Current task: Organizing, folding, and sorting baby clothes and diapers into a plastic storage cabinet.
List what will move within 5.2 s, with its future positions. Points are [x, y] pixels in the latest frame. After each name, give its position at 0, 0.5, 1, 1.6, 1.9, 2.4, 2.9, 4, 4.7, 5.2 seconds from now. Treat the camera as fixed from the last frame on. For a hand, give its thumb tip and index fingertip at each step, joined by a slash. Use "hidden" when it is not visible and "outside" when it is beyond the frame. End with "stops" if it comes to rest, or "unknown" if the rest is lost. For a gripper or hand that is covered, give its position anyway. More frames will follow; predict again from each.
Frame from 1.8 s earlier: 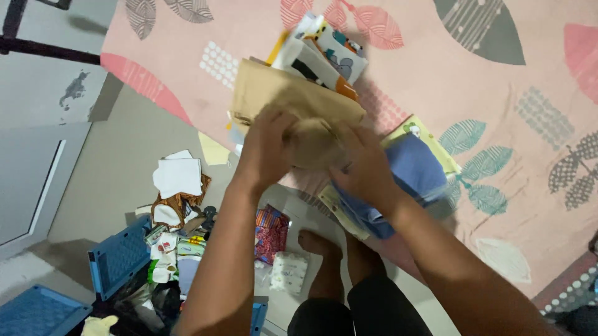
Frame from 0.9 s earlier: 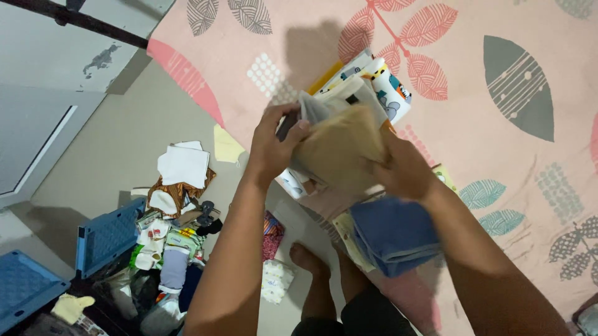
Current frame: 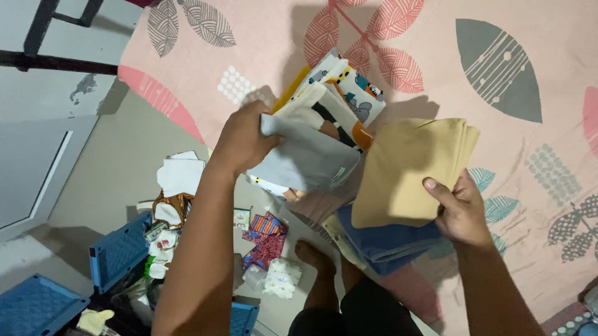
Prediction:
tan folded cloth: [411, 173] [298, 159] [375, 184] [419, 171] [429, 176] [328, 127] [307, 111] hidden hidden hidden
gray folded cloth: [304, 157] [274, 132] [320, 147] [369, 162] [388, 156] [295, 104] hidden hidden hidden hidden
stack of white animal-print cloths: [332, 105] [332, 105] [314, 124] [333, 134] [328, 166] [208, 267] [265, 248] [312, 120] stops
left hand: [280, 143]/[268, 118] [269, 149]/[277, 140] [305, 135]/[289, 98] [337, 159]/[309, 115] [320, 203]/[303, 166] [176, 292]/[183, 261] [203, 276]/[217, 252] [284, 277]/[277, 265] [269, 306]/[270, 304] [286, 285]/[289, 283]
right hand: [427, 183]/[429, 159] [312, 138]/[310, 127] [393, 177]/[389, 161] [458, 167]/[441, 148] [471, 165]/[448, 146] [358, 129]/[346, 113] [326, 130]/[327, 129] [274, 178]/[259, 151] [272, 266]/[270, 256] [269, 254]/[266, 247]

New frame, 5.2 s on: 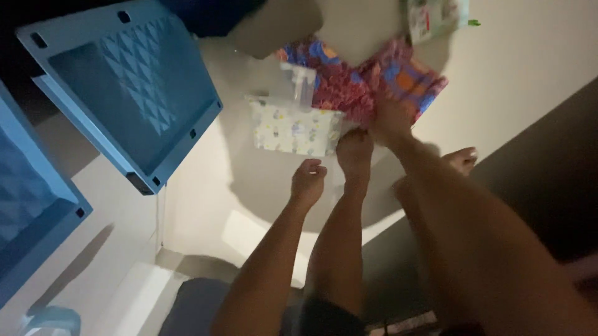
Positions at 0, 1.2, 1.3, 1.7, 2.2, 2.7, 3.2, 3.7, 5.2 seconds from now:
red floral batik cloth: [364, 82] [478, 146] [478, 157] outside hidden hidden hidden hidden outside
left hand: [324, 168]/[318, 163] [410, 123]/[398, 112] [444, 130]/[436, 119] outside unknown
right hand: [368, 115]/[376, 100] [536, 215]/[535, 179] [585, 242]/[574, 193] outside unknown

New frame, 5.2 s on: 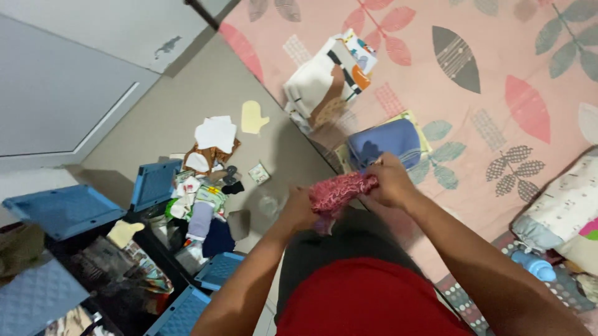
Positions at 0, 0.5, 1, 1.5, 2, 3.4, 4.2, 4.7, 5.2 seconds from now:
red floral batik cloth: [341, 192] [386, 150] [392, 158] [395, 145] [395, 145] [395, 145] hidden hidden hidden
clear plastic cup: [269, 205] [269, 205] [269, 205] [269, 205] [269, 205] [272, 177] [282, 194] [243, 219] [188, 215]
white patterned soft pack: [280, 238] [280, 238] [280, 238] [280, 238] [280, 238] [271, 230] [271, 235] [276, 255] [259, 230]
left hand: [327, 217]/[318, 198] [352, 150]/[348, 145] [348, 163]/[343, 162] [279, 231]/[281, 233] [258, 253]/[260, 255] [262, 235]/[257, 235] [266, 238]/[265, 238] [269, 261]/[269, 261] [247, 230]/[246, 230]
right hand: [368, 189]/[366, 177] [412, 121]/[418, 111] [409, 132]/[412, 137] [367, 148]/[366, 137] [262, 214]/[265, 208] [274, 171]/[275, 172] [283, 188]/[288, 186] [244, 211]/[247, 210] [188, 205]/[193, 206]

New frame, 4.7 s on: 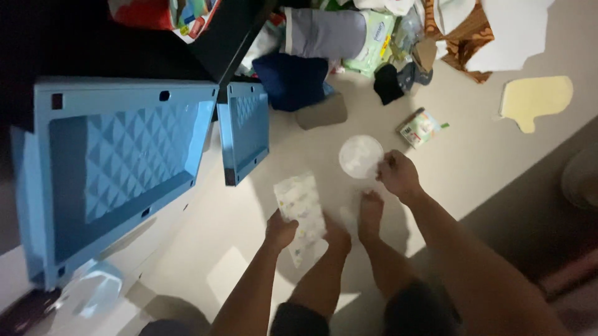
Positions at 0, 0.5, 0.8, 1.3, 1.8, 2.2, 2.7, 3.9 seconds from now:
clear plastic cup: [361, 157] [341, 19] outside outside [286, 11] [286, 11] [286, 11] hidden
white patterned soft pack: [300, 215] [323, 161] stops
lavender cloth with white trim: [325, 34] [325, 34] [325, 34] [321, 74] [325, 100] stops
navy folded cloth: [292, 80] [292, 80] [292, 80] [292, 80] [292, 80] [292, 80] [288, 84] [346, 71]
left hand: [295, 221]/[290, 210] [320, 142]/[317, 138] [301, 60]/[298, 49] [326, 105]/[323, 99] [314, 131]/[314, 131] [297, 141]/[291, 133] [291, 99]/[274, 94] [304, 72]/[313, 57]
right hand: [382, 162]/[382, 163] [368, 15]/[363, 29] outside [311, 2]/[314, 2] [296, 42]/[299, 33] [331, 66]/[332, 57] [315, 82]/[310, 71] [374, 51]/[359, 38]

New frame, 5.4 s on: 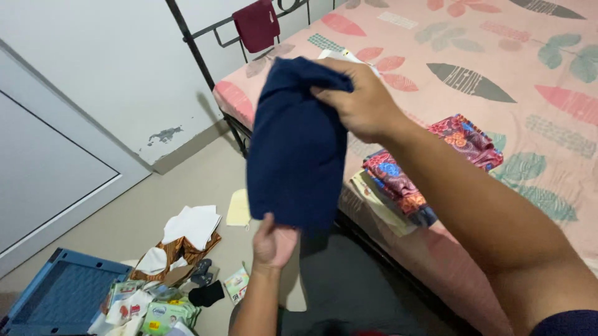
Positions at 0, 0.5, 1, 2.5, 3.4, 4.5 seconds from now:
navy folded cloth: [297, 145] [390, 115] [421, 162] hidden hidden [421, 173]
light green folded cloth: hidden hidden hidden outside outside [262, 215]
left hand: [269, 212]/[280, 191] [329, 145]/[332, 131] [370, 178]/[361, 171] outside outside [225, 244]/[247, 224]
right hand: [313, 96]/[299, 78] [450, 57]/[450, 35] [483, 132]/[494, 115] [232, 328]/[222, 315] [254, 309]/[246, 293] [261, 191]/[256, 198]

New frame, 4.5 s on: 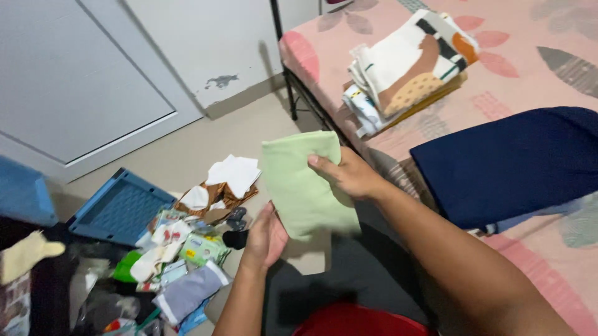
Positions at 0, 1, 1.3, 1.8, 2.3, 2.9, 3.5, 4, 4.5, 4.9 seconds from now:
tan folded cloth: [439, 91] [439, 91] [439, 91] [442, 66] [441, 59] [413, 77] hidden hidden hidden hidden
stack of white animal-print cloths: [411, 65] [411, 65] [416, 47] [414, 44] [410, 38] [392, 37] [357, 5] [356, 36] hidden hidden
light green folded cloth: [306, 185] [589, 102] [559, 113] [564, 113] [555, 111] [528, 102] [423, 32] [410, 75] hidden hidden
left hand: [266, 204]/[288, 189] [422, 77]/[427, 52] [429, 86]/[426, 44] [421, 77]/[420, 27] [425, 64]/[413, 22] [384, 37]/[381, 22] [363, 28]/outside [307, 123]/[305, 106] [240, 283]/[235, 282] outside
right hand: [311, 161]/[303, 166] outside outside/[595, 92] outside outside/[589, 93] [575, 85]/[562, 81] [468, 5]/[453, 9] [429, 74]/[422, 67] unknown

